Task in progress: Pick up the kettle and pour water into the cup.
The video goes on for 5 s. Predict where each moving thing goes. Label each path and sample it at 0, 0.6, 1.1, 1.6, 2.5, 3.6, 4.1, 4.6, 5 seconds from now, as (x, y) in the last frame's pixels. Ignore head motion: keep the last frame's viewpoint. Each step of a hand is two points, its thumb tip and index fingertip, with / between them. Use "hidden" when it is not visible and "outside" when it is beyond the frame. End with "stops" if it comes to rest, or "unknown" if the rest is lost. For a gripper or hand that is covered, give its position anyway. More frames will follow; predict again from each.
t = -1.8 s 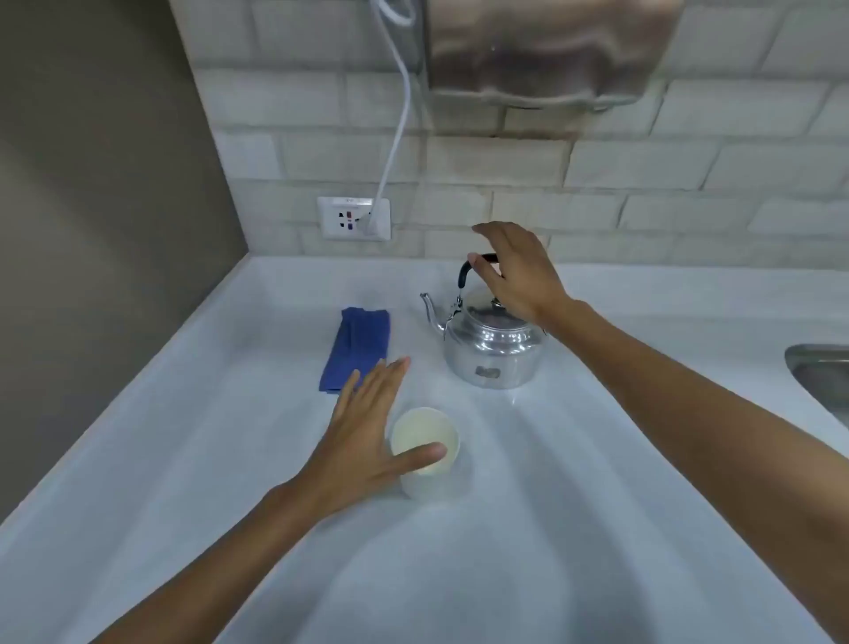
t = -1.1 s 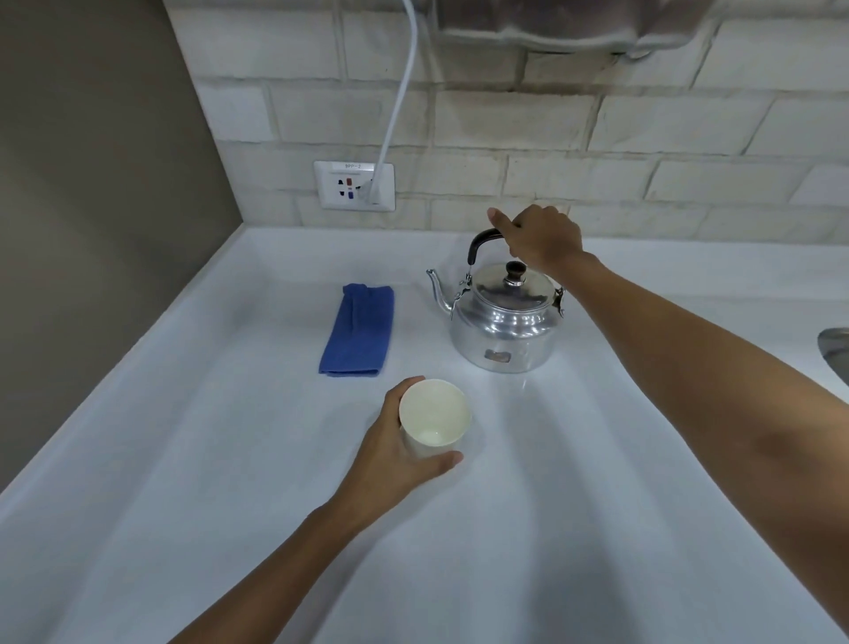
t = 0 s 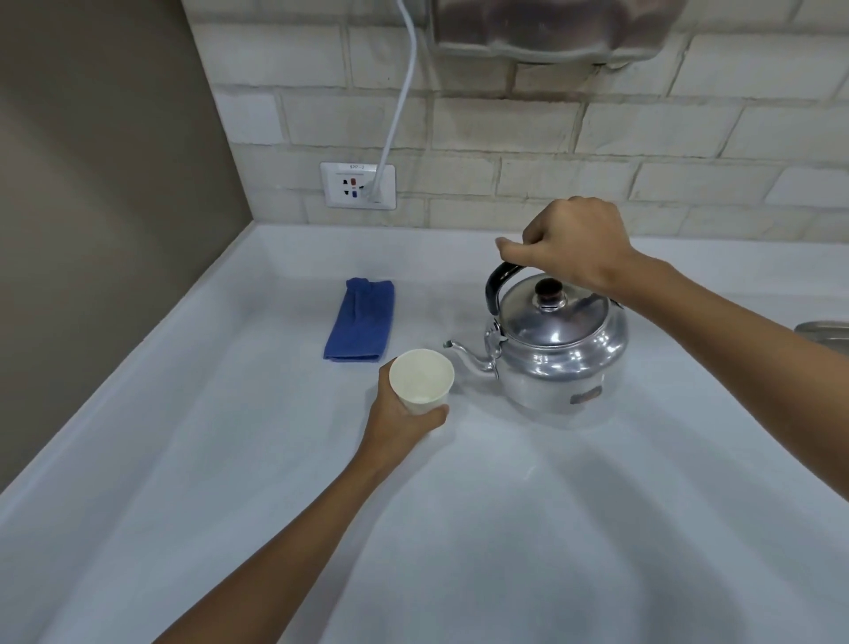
silver kettle with black handle: (558, 352) (556, 334) (552, 325) (558, 321) (570, 316) (578, 311) (579, 308) (564, 323) (533, 330)
right hand: (501, 239)/(557, 260) (470, 241)/(526, 255) (456, 238)/(514, 245) (457, 233)/(519, 238) (466, 229)/(529, 229) (469, 223)/(534, 222) (469, 221)/(534, 219) (478, 220)/(541, 228) (499, 212)/(549, 232)

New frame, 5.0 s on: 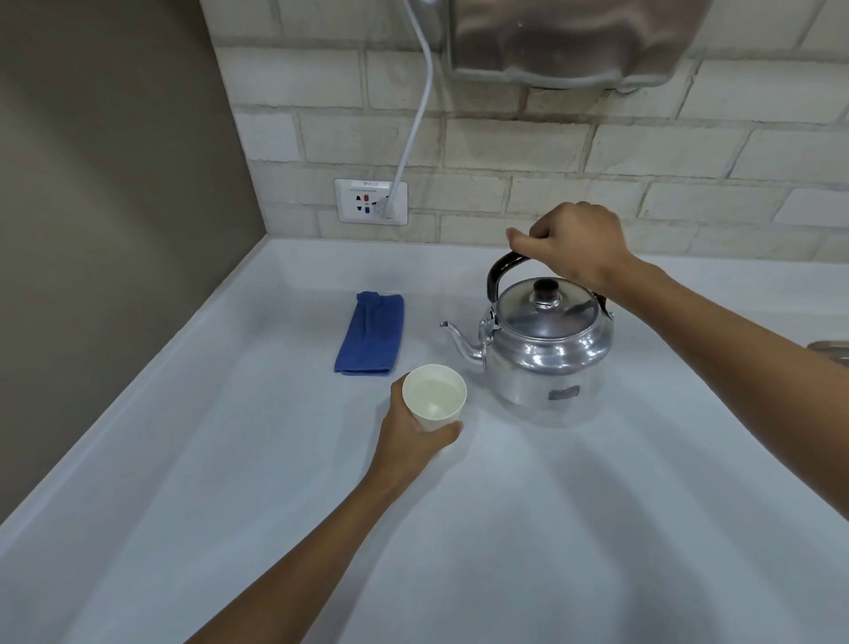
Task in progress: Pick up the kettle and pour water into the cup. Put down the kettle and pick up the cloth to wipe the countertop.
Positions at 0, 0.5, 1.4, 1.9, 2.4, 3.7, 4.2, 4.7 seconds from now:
silver kettle with black handle: (547, 348) (512, 325) stops
folded blue cloth: (371, 335) (371, 335) (371, 335) (371, 335) (373, 333) (359, 424) (350, 482) (363, 514)
left hand: (462, 426)/(423, 376) (461, 427)/(424, 377) (445, 446)/(404, 376) (364, 363)/(355, 329) (382, 330)/(371, 307) (372, 431)/(379, 395) (371, 487)/(370, 443) (390, 529)/(380, 483)
right hand: (512, 231)/(562, 252) (505, 218)/(542, 247) (498, 242)/(515, 234) (477, 416)/(491, 381) (474, 428)/(490, 390) stops

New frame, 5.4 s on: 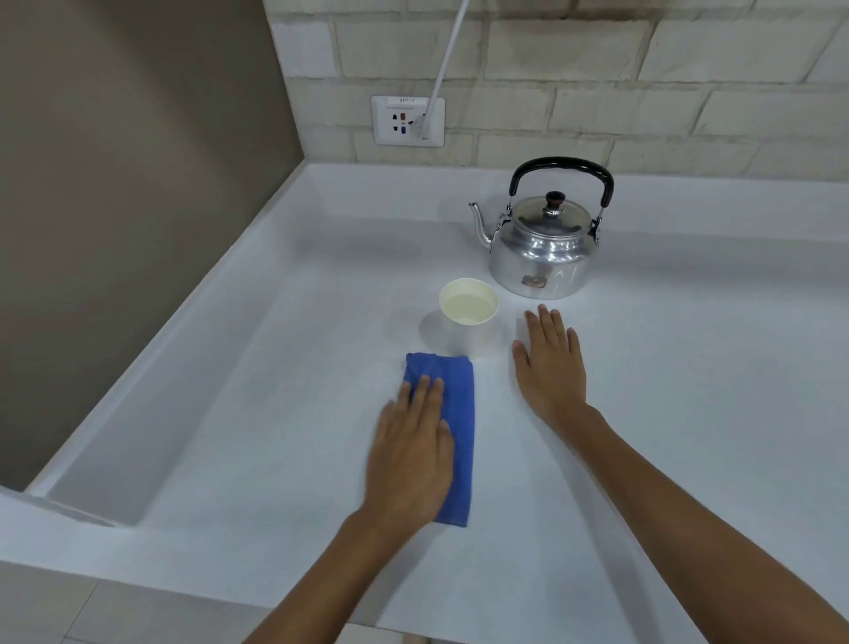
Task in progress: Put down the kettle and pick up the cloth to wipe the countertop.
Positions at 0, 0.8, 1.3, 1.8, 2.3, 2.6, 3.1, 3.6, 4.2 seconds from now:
folded blue cloth: (435, 434) (488, 443) (546, 422) (550, 387) (541, 366) (603, 348) (604, 382) (503, 434) (504, 435)
left hand: (435, 416)/(429, 369) (384, 369)/(372, 336) (383, 369)/(373, 333) (383, 369)/(373, 334) (383, 370)/(373, 335) (384, 369)/(373, 334) (383, 368)/(373, 333) (384, 367)/(372, 333) (531, 433)/(519, 416)
right hand: (520, 341)/(533, 311) (458, 427)/(464, 383) (515, 408)/(529, 357) (523, 377)/(535, 331) (518, 362)/(516, 319) (580, 338)/(591, 303) (578, 372)/(595, 331) (483, 395)/(498, 348) (563, 356)/(572, 322)

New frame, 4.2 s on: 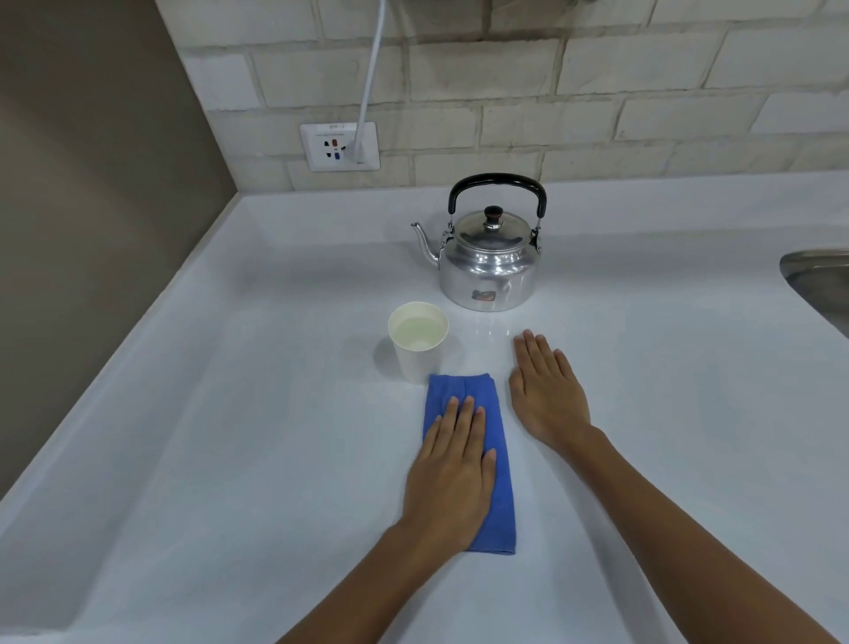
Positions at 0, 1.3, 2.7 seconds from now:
folded blue cloth: (468, 459) (344, 350) (366, 286)
left hand: (495, 453)/(483, 436) (357, 335)/(345, 309) (377, 279)/(377, 257)

